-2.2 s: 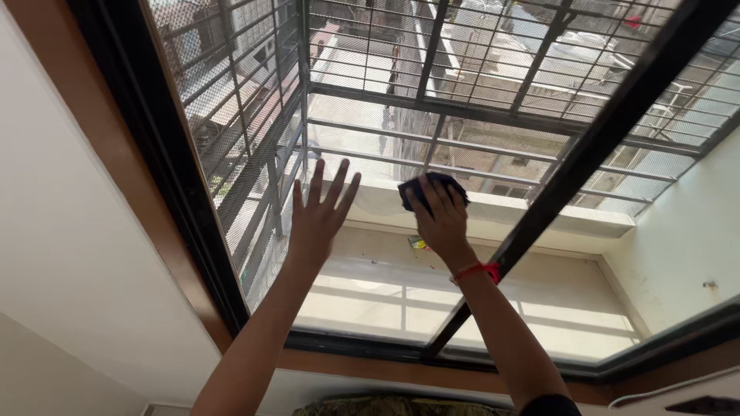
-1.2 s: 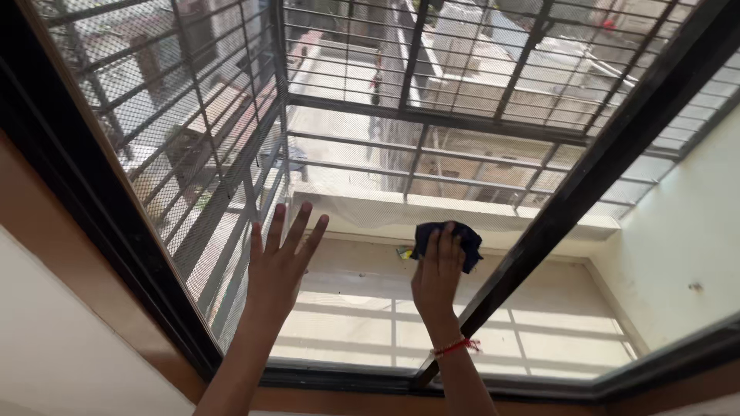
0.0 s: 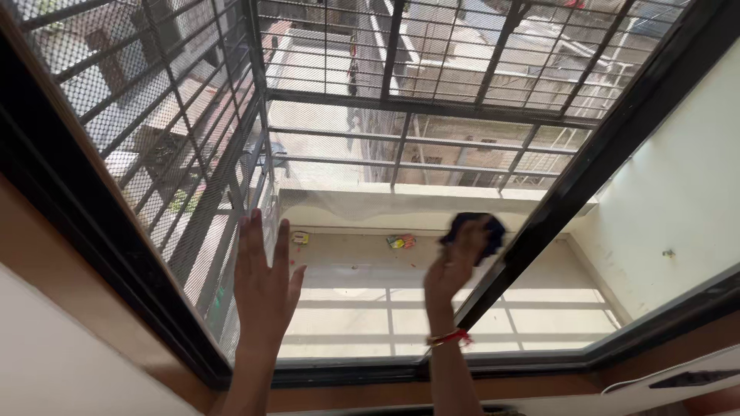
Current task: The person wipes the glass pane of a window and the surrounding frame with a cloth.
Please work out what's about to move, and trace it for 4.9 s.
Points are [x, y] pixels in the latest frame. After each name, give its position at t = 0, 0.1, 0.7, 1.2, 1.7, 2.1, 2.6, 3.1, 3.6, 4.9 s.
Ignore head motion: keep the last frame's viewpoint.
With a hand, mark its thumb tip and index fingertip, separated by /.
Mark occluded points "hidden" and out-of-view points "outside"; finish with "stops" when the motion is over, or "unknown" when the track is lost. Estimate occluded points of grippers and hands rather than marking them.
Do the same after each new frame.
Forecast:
dark navy cloth: [474, 236] [440, 232] [432, 231] [423, 232] [432, 230] [446, 230] [396, 214] [355, 206] [306, 209] [238, 228]
left hand: [304, 267]/[285, 220] [305, 265]/[281, 220] [306, 272]/[281, 227] [275, 268]/[249, 219] [259, 268]/[225, 217] [259, 271]/[226, 220] [193, 270]/[169, 221] [159, 264]/[141, 225] [141, 260]/[129, 225] [123, 261]/[119, 236]
right hand: [451, 242]/[465, 220] [424, 251]/[426, 223] [417, 248]/[417, 226] [405, 241]/[404, 225] [412, 244]/[421, 219] [419, 242]/[438, 218] [375, 228]/[372, 207] [338, 213]/[340, 195] [296, 228]/[275, 207] [229, 239]/[198, 223]

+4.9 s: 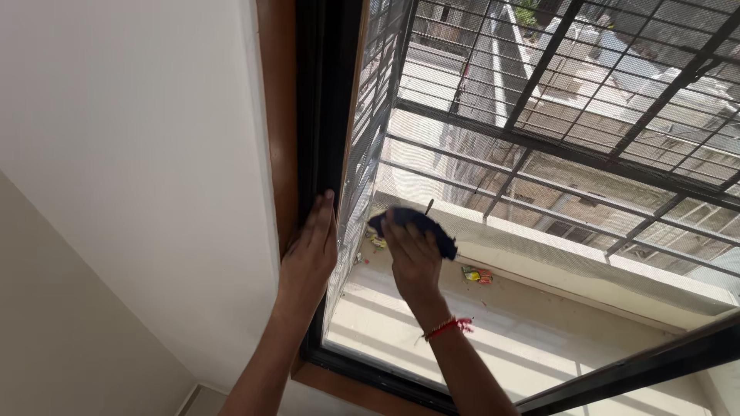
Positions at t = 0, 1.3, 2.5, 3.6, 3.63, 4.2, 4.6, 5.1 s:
dark navy cloth: [413, 232] [431, 235] [386, 234] [437, 245] [430, 241] [467, 245] [495, 265] [471, 260]
left hand: [323, 232]/[328, 211] [327, 231]/[329, 206] [322, 235]/[331, 200] [330, 236]/[338, 204] [330, 235]/[337, 203] [357, 250]/[353, 205] [394, 264]/[387, 215] [415, 279]/[413, 222]
right hand: [400, 240]/[384, 218] [415, 243]/[406, 219] [370, 251]/[364, 237] [415, 250]/[411, 228] [410, 248]/[405, 227] [435, 253]/[442, 227] [469, 273]/[480, 252] [441, 270]/[451, 246]

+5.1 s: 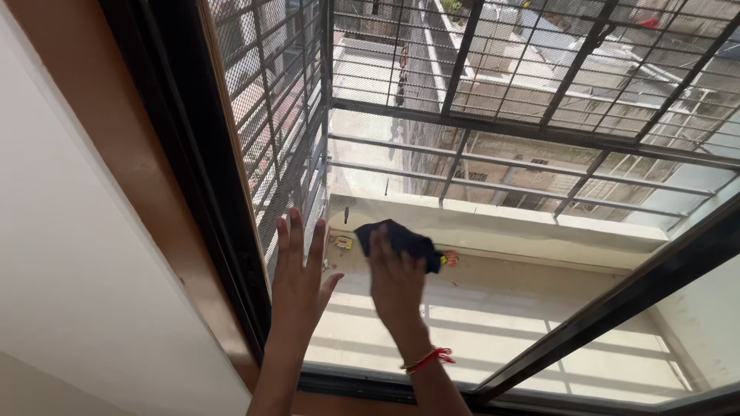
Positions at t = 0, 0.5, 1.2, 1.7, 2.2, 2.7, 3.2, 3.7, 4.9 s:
dark navy cloth: [398, 244] [415, 244] [441, 244] [477, 253] [501, 258] [548, 263] [569, 266] [557, 261] [592, 267]
left hand: [344, 275]/[322, 220] [344, 275]/[320, 219] [392, 281]/[381, 226] [392, 280]/[393, 230] [391, 288]/[392, 239] [394, 295]/[391, 246] [392, 293]/[390, 244] [411, 289]/[401, 243] [430, 285]/[431, 240]
right hand: [372, 259]/[375, 234] [394, 257]/[389, 233] [424, 252]/[429, 244] [458, 257]/[463, 247] [487, 252]/[495, 263] [534, 257]/[538, 249] [552, 266]/[553, 250] [538, 271]/[552, 251] [539, 268]/[590, 257]

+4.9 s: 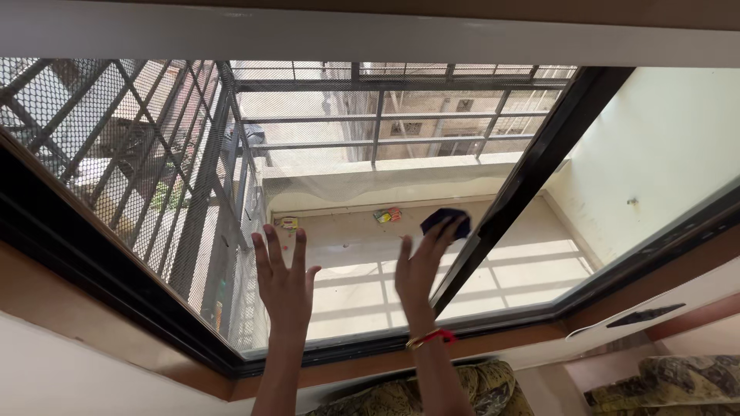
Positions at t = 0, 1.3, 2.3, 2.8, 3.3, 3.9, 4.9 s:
dark navy cloth: [445, 225] [441, 246] [428, 239] [404, 240] [366, 243] [299, 241] [220, 243]
left hand: [320, 267]/[303, 230] [319, 269]/[301, 232] [319, 269]/[301, 233] [266, 273]/[246, 242] [187, 293]/[167, 260] [128, 292]/[122, 267] [117, 290]/[106, 267]
right hand: [406, 234]/[444, 217] [416, 248]/[445, 232] [410, 251]/[416, 235] [385, 248]/[386, 232] [349, 252]/[347, 239] [292, 260]/[278, 253] [217, 268]/[194, 257]

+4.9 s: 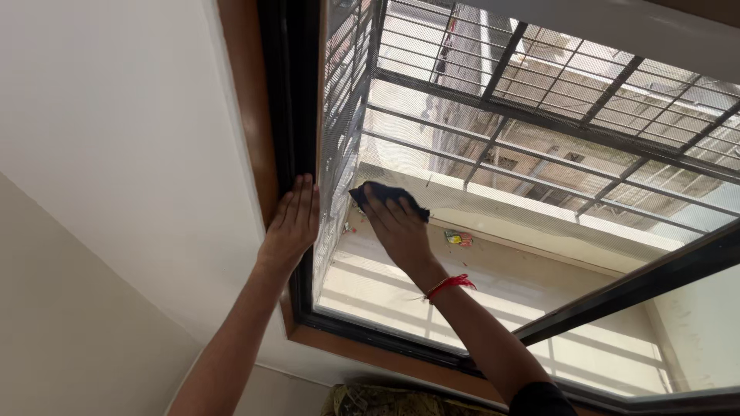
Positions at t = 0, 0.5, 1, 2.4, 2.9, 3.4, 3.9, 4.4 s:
dark navy cloth: [390, 201] [364, 198] [350, 209] [349, 212] [380, 220] [390, 221] [378, 217] [359, 210]
left hand: [310, 206]/[312, 185] [311, 204]/[311, 185] [310, 202]/[309, 185] [308, 194]/[306, 173] [307, 186]/[311, 165] [310, 184]/[314, 165] [313, 195]/[314, 174] [316, 208]/[311, 177]
right hand: [378, 220]/[367, 204] [348, 217]/[340, 200] [341, 230]/[326, 213] [344, 231]/[327, 216] [373, 236]/[358, 220] [382, 238]/[366, 219] [371, 232]/[359, 214] [344, 224]/[335, 207]

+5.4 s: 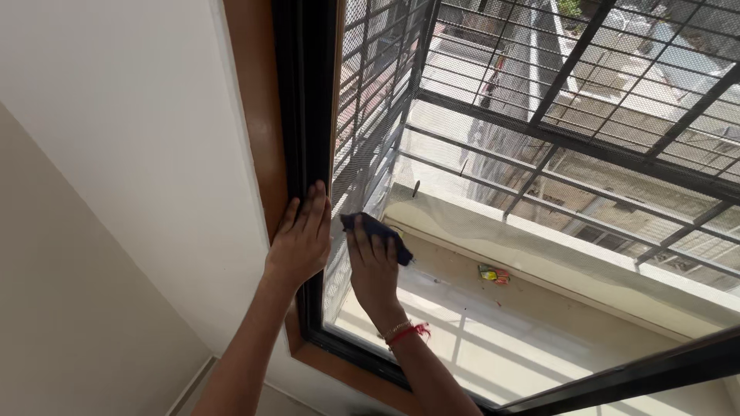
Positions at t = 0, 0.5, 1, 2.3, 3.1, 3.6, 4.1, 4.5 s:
dark navy cloth: [377, 237] [405, 251] [427, 257] [410, 243] [453, 269] [456, 273] [497, 288] [542, 310]
left hand: [325, 228]/[322, 196] [328, 228]/[325, 199] [324, 226]/[322, 198] [347, 251]/[333, 198] [338, 253]/[338, 202] [364, 274]/[345, 210] [413, 286]/[376, 217] [415, 290]/[379, 223]
right hand: [361, 256]/[354, 233] [371, 262]/[380, 240] [383, 268]/[406, 245] [366, 259]/[386, 233] [396, 290]/[436, 257] [401, 296]/[435, 262] [436, 303]/[477, 271] [482, 312]/[524, 291]

